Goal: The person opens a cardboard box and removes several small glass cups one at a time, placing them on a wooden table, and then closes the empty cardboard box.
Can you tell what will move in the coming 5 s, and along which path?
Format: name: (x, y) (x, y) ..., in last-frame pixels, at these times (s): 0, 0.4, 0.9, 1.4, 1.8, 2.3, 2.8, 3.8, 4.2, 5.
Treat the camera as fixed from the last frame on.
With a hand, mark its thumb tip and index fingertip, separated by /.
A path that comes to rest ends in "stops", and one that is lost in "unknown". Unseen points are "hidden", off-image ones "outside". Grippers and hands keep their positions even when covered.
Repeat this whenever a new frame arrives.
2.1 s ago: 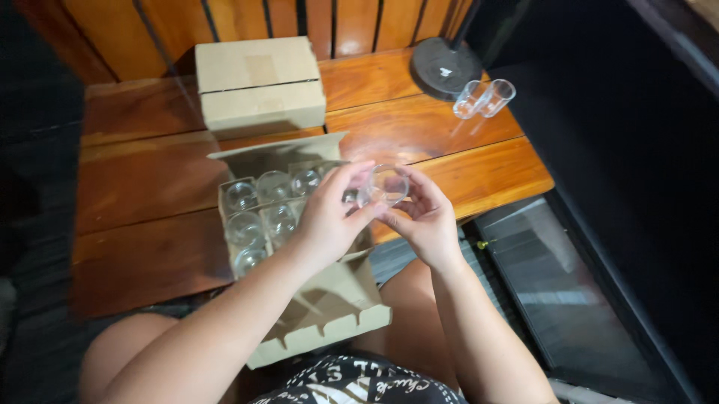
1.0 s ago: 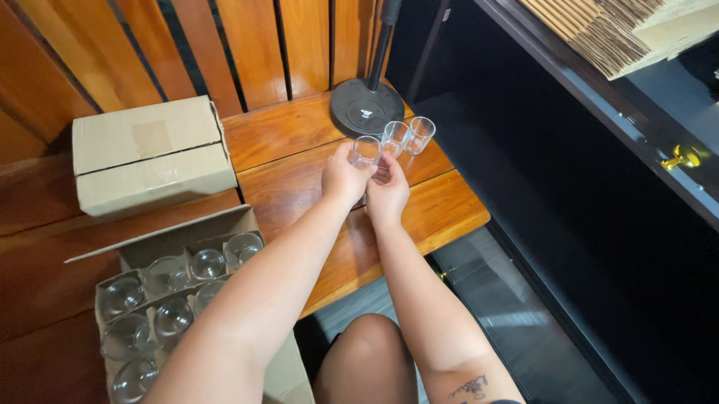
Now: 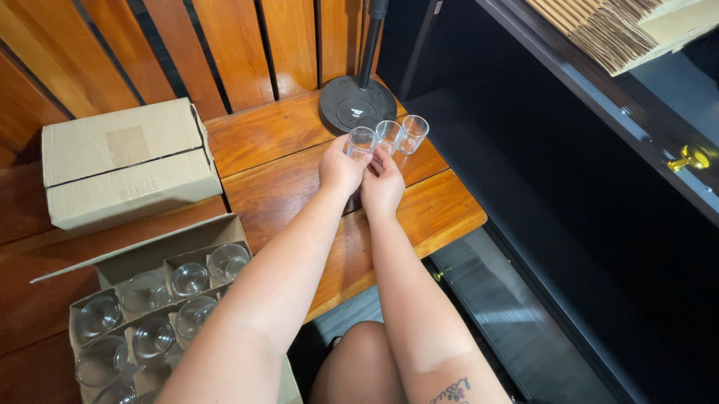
left hand: (372, 156)/(353, 138) (368, 157)/(335, 136) (364, 220)/(362, 197) (180, 350)/(179, 329) (205, 345)/(198, 320) (221, 338)/(209, 305) (221, 332)/(207, 301) (224, 331)/(210, 301) (224, 332)/(210, 302) (212, 325)/(216, 290)
right hand: (362, 157)/(376, 145) (363, 159)/(378, 147) (347, 199)/(362, 183) (277, 300)/(285, 276) (235, 337)/(243, 294) (229, 332)/(237, 291) (228, 334)/(237, 290) (227, 334)/(238, 289) (230, 334)/(239, 290) (227, 325)/(245, 282)

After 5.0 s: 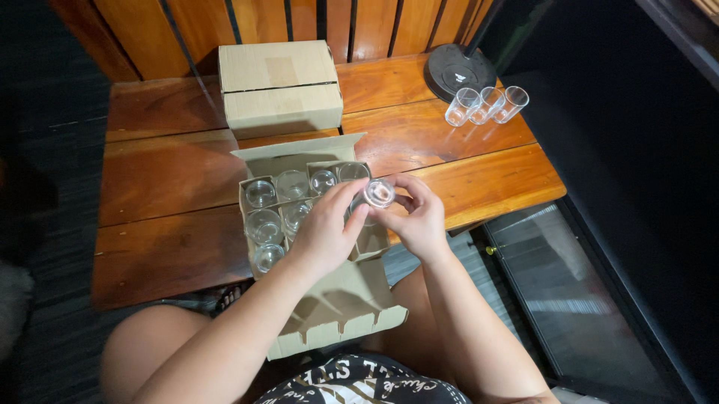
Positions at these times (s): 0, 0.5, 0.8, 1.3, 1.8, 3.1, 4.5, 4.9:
small clear glass cup: (377, 194) (437, 179) (449, 176) (434, 143) (435, 115) stops
left hand: (364, 206)/(367, 182) (411, 176)/(409, 176) (443, 157)/(435, 181) (449, 151)/(424, 130) (442, 127)/(427, 107) (455, 135)/(433, 121) (326, 232)/(315, 207) (325, 233)/(315, 205)
right hand: (368, 212)/(385, 183) (421, 191)/(442, 167) (442, 186)/(474, 162) (431, 164)/(453, 147) (432, 129)/(448, 118) (436, 133)/(453, 124) (338, 236)/(342, 199) (338, 236)/(340, 198)

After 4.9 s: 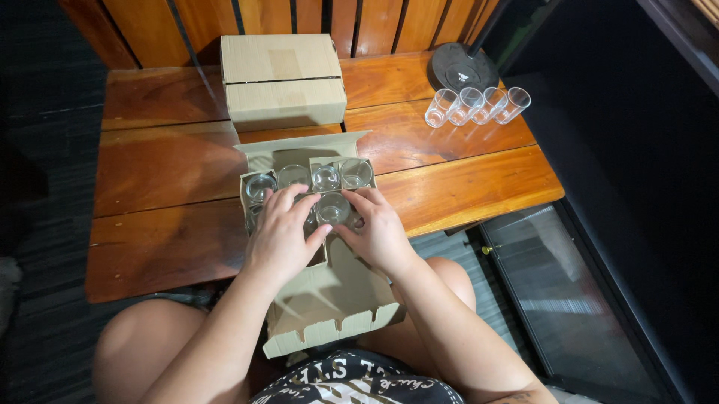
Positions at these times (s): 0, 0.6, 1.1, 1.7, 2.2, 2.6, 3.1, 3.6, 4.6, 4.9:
small clear glass cup: (333, 209) (333, 208) (333, 210) (333, 210) (334, 210) (332, 210) (332, 209) (338, 207) (434, 143) (430, 120)
left hand: (327, 227)/(317, 198) (327, 226)/(317, 199) (326, 226)/(317, 200) (326, 227)/(318, 199) (327, 228)/(317, 199) (326, 229)/(316, 199) (326, 229)/(316, 198) (333, 230)/(324, 193) (435, 164)/(435, 121) (435, 137)/(418, 103)
right hand: (340, 230)/(343, 192) (340, 231)/(344, 193) (339, 232)/(343, 194) (337, 233)/(344, 196) (335, 234)/(344, 198) (335, 236)/(343, 202) (332, 235)/(343, 202) (336, 230)/(351, 196) (425, 160)/(446, 135) (420, 134)/(440, 114)

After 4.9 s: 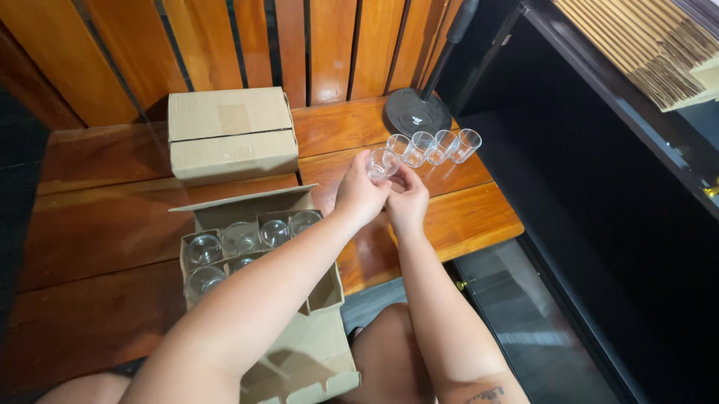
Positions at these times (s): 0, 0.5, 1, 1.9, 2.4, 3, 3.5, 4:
small clear glass cup: (382, 166) (372, 159) stops
left hand: (387, 184)/(368, 152) (384, 175)/(366, 152) (384, 171)/(363, 147) (389, 206)/(382, 184) (220, 301)/(225, 267) (188, 348)/(187, 326) (194, 344)/(192, 316) (194, 349)/(192, 315)
right hand: (371, 182)/(390, 161) (376, 174)/(383, 158) (372, 170)/(384, 158) (373, 188)/(389, 176) (336, 221)/(348, 206) (240, 324)/(229, 302) (225, 338)/(217, 310) (226, 339)/(221, 307)

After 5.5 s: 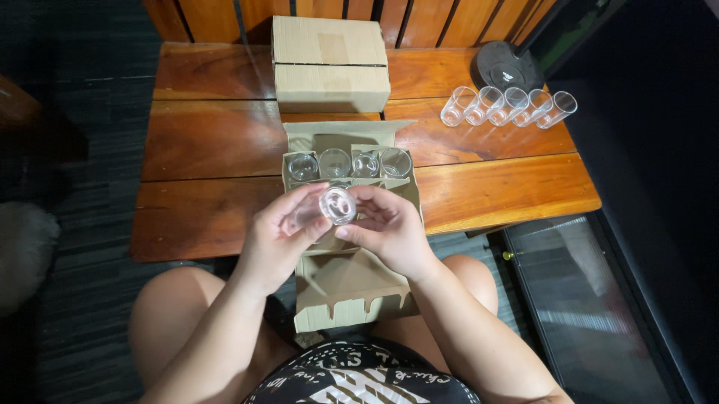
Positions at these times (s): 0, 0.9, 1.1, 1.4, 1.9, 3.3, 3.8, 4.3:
small clear glass cup: (324, 209) (458, 178) (464, 171) (462, 156) (442, 120) (435, 105) stops
left hand: (335, 224)/(329, 185) (472, 193)/(445, 182) (481, 188)/(452, 168) (474, 177)/(448, 157) (461, 138)/(437, 121) (452, 123)/(423, 100) (466, 139)/(449, 121) (415, 217)/(415, 200)
right hand: (332, 236)/(340, 196) (449, 201)/(488, 176) (460, 189)/(492, 171) (457, 172)/(482, 155) (448, 135)/(457, 120) (446, 124)/(444, 116) (440, 132)/(449, 124) (438, 153)/(446, 147)

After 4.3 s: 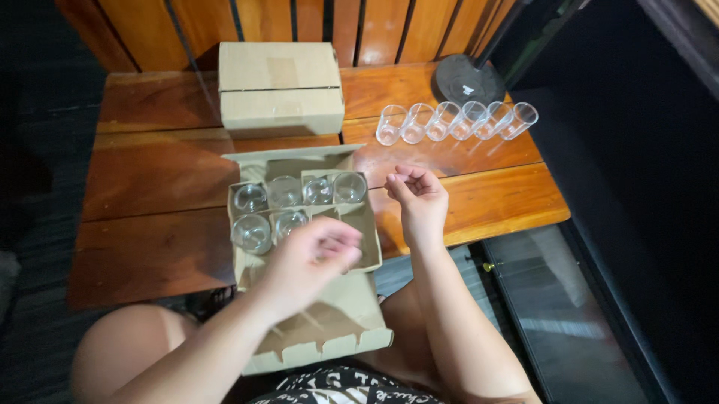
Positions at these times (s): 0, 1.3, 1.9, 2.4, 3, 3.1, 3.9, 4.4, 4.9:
small clear glass cup: (290, 226) (292, 228) (291, 227) (291, 227) (293, 225) (293, 227) (295, 223) (370, 222) (463, 229)
left hand: (356, 252)/(357, 233) (281, 244)/(273, 219) (280, 245)/(272, 219) (280, 245)/(272, 220) (280, 247)/(274, 219) (279, 246)/(273, 219) (265, 238)/(277, 210) (351, 227)/(349, 212) (476, 231)/(463, 236)
right hand: (390, 177)/(399, 169) (293, 248)/(298, 217) (296, 246)/(301, 217) (297, 245)/(302, 216) (287, 255)/(297, 218) (287, 255)/(298, 219) (286, 249)/(298, 209) (364, 242)/(384, 207) (457, 250)/(494, 223)

